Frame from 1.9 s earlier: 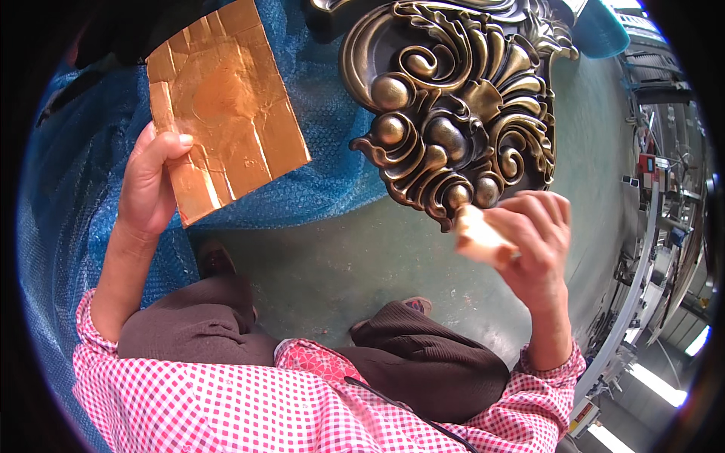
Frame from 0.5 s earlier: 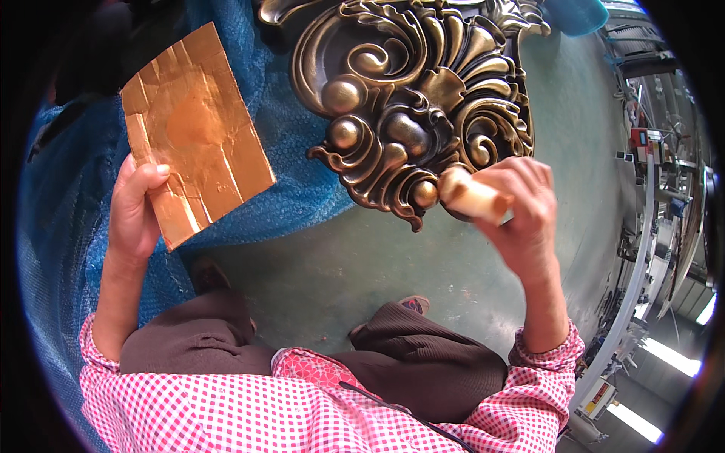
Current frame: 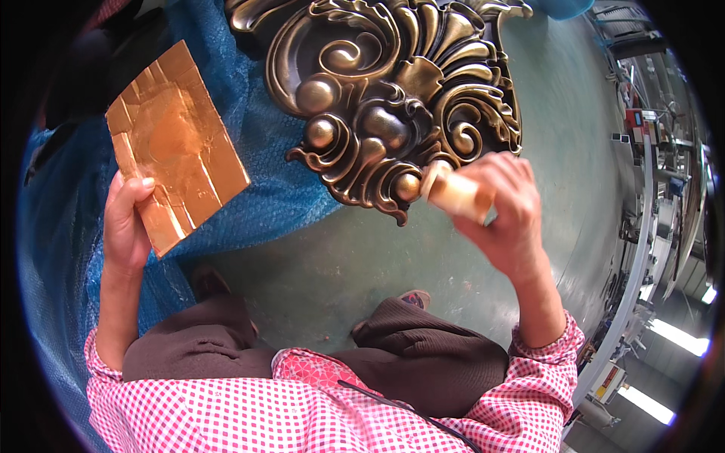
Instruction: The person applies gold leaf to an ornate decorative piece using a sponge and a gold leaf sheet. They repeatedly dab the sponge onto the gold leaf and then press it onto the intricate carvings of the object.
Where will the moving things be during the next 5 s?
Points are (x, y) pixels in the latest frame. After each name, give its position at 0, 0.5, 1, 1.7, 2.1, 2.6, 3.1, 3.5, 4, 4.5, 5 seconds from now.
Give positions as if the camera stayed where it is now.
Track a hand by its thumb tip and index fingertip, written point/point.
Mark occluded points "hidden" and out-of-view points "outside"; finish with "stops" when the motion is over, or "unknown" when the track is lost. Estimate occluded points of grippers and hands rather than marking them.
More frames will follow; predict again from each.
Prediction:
gold-coated cardboard sheet: (174, 147) (172, 153) (172, 153) (209, 158) (254, 148) (225, 133) (332, 79) (367, 50) (343, 44) (314, 38) (307, 31)
gold-stained sponge: (455, 193) (500, 225) (484, 220) (507, 183) (513, 188) (445, 250) (494, 201) (519, 155) (532, 187) (561, 141) (550, 72)
left hand: (146, 180)/(158, 145) (143, 186)/(156, 150) (134, 193)/(156, 148) (161, 201)/(193, 144) (195, 193)/(230, 131) (170, 189)/(210, 122) (285, 106)/(302, 63) (319, 69)/(335, 36) (285, 69)/(303, 36) (249, 69)/(271, 33) (242, 51)/(267, 18)
right hand: (466, 207)/(471, 178) (482, 235)/(501, 207) (481, 223)/(498, 199) (497, 204)/(516, 190) (492, 206)/(511, 190) (455, 235)/(470, 221) (487, 206)/(501, 199) (510, 160)/(512, 135) (527, 183)/(531, 155) (553, 147)/(548, 119) (547, 79)/(539, 57)

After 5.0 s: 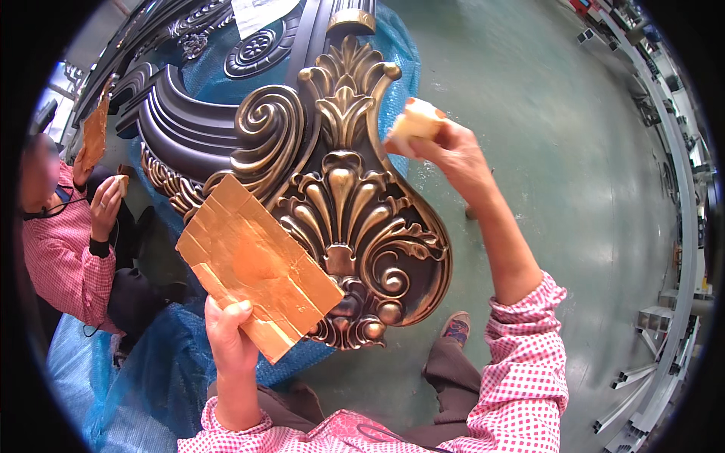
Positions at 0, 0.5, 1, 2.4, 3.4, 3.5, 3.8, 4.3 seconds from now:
gold-coated cardboard sheet: (257, 265) (262, 261) (264, 264) (245, 268) (243, 272) stops
gold-stained sponge: (415, 127) (389, 136) (407, 113) (365, 67) (361, 60) (356, 64) (345, 80) (334, 82)
left hand: (241, 307)/(236, 265) (249, 304)/(240, 261) (252, 304)/(244, 262) (237, 310)/(233, 273) (235, 315)/(228, 278) stops
right hand: (412, 143)/(402, 118) (395, 151)/(384, 130) (396, 125)/(403, 115) (359, 63)/(370, 56) (363, 66)/(373, 49) (356, 74)/(364, 56) (346, 96)/(350, 75) (336, 88)/(339, 78)

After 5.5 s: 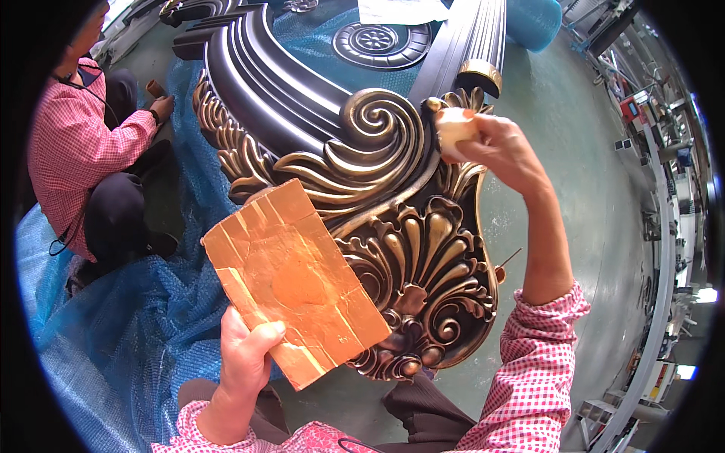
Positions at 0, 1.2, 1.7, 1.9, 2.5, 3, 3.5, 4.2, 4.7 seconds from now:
gold-coated cardboard sheet: (294, 282) (286, 280) (280, 283) (280, 284) (271, 286) (273, 286) (269, 284) stops
gold-stained sponge: (457, 133) (467, 130) (470, 169) (457, 140) (455, 123) (454, 124) (450, 98) (433, 141) (441, 122)
left hand: (277, 328)/(272, 282) (266, 323)/(265, 280) (261, 324)/(260, 282) (262, 325)/(261, 283) (254, 327)/(254, 284) (256, 327)/(257, 285) (254, 322)/(256, 282) (254, 322)/(254, 285) (252, 326)/(252, 289)
right hand: (459, 142)/(456, 122) (470, 146)/(477, 127) (464, 180)/(469, 155) (452, 156)/(465, 135) (443, 138)/(449, 123) (453, 134)/(464, 117) (447, 109)/(459, 94) (443, 150)/(443, 142) (447, 135)/(447, 130)

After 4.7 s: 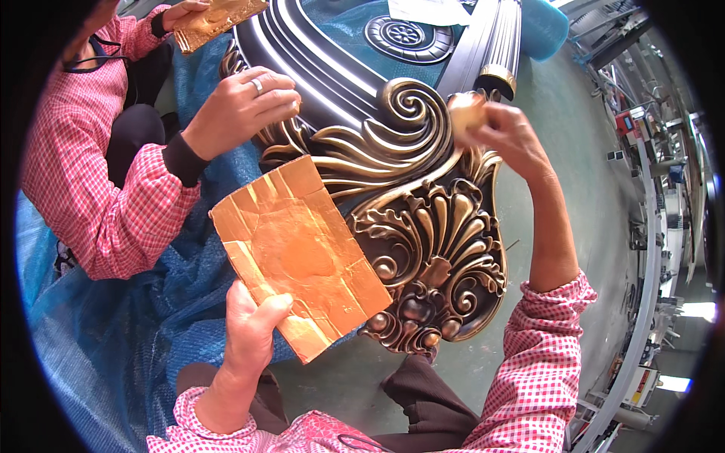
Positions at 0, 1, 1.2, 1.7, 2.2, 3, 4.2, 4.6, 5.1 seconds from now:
gold-coated cardboard sheet: (300, 257) (305, 254) (320, 252) (319, 246) (316, 250) (364, 252) (455, 222) (438, 212) (427, 225)
gold-stained sponge: (467, 117) (524, 155) (546, 151) (504, 119) (484, 116) (482, 83) (506, 208) (486, 252) (505, 83)
left hand: (285, 297)/(284, 259) (288, 299)/(280, 254) (300, 296)/(293, 251) (305, 292)/(292, 244) (304, 298)/(286, 253) (358, 298)/(335, 255) (445, 255)/(443, 220) (439, 250)/(434, 218) (423, 266)/(406, 229)
right hand: (472, 128)/(471, 125) (519, 160)/(526, 154) (532, 154)/(544, 152) (506, 123)/(514, 119) (489, 118)/(492, 114) (483, 87)/(490, 85) (503, 221)/(513, 201) (492, 251)/(498, 233) (505, 89)/(513, 85)

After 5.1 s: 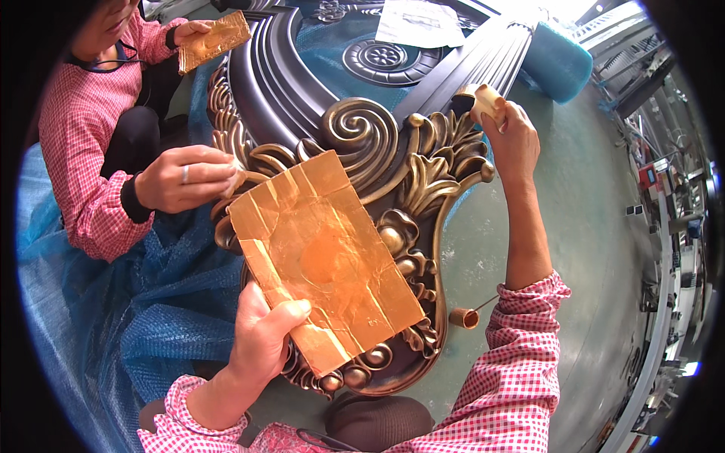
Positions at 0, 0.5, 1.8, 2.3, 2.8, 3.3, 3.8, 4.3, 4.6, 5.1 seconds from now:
gold-coated cardboard sheet: (325, 260) (331, 262) (331, 268) (329, 270) (327, 282) (328, 282) (319, 280) (316, 287) (306, 292) (269, 321)
gold-stained sponge: (487, 105) (468, 103) (478, 121) (488, 132) (486, 125) (467, 106) (452, 113) (454, 141) (466, 137) (488, 167)
left hand: (303, 304)/(304, 260) (311, 306)/(310, 260) (309, 312)/(312, 266) (309, 319)/(312, 272) (307, 327)/(308, 278) (306, 327)/(306, 281) (298, 325)/(299, 279) (295, 333)/(296, 286) (285, 339)/(285, 289) (240, 364)/(244, 310)
right hand: (485, 113)/(498, 109) (471, 113)/(482, 101) (480, 131)/(490, 117) (488, 144)/(498, 128) (480, 134)/(493, 119) (465, 118)/(480, 104) (450, 125)/(462, 109) (449, 152)/(461, 134) (461, 147)/(471, 132) (494, 175)/(507, 162)

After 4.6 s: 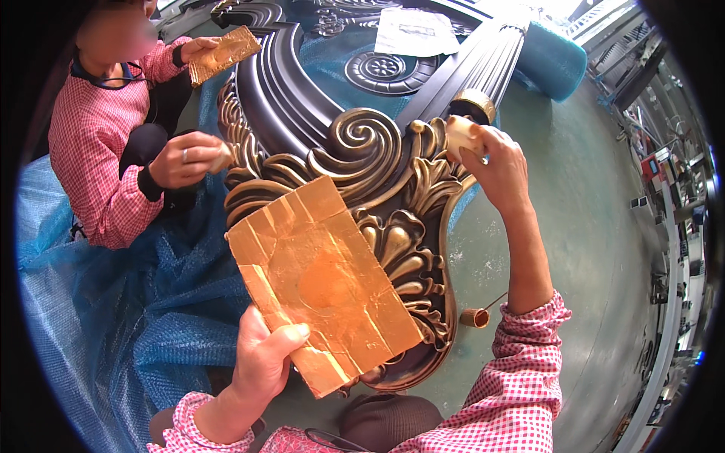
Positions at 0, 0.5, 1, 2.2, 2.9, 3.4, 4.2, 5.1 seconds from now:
gold-coated cardboard sheet: (322, 284) (287, 314) (249, 328) (233, 342) (229, 349) (230, 348) (228, 349) (235, 342)
gold-stained sponge: (463, 138) (486, 165) (496, 172) (413, 198) (441, 198) (404, 213) (445, 226) (471, 251)
left hand: (303, 329)/(302, 284) (259, 355)/(263, 306) (231, 367)/(230, 321) (213, 379)/(216, 335) (209, 385)/(210, 340) (209, 384)/(210, 339) (208, 382)/(209, 337) (215, 378)/(214, 334)
right hand: (459, 148)/(468, 133) (493, 172)/(504, 159) (491, 181)/(505, 174) (417, 213)/(427, 191) (436, 213)/(451, 195) (408, 232)/(416, 207) (439, 238)/(447, 221) (467, 266)/(477, 249)

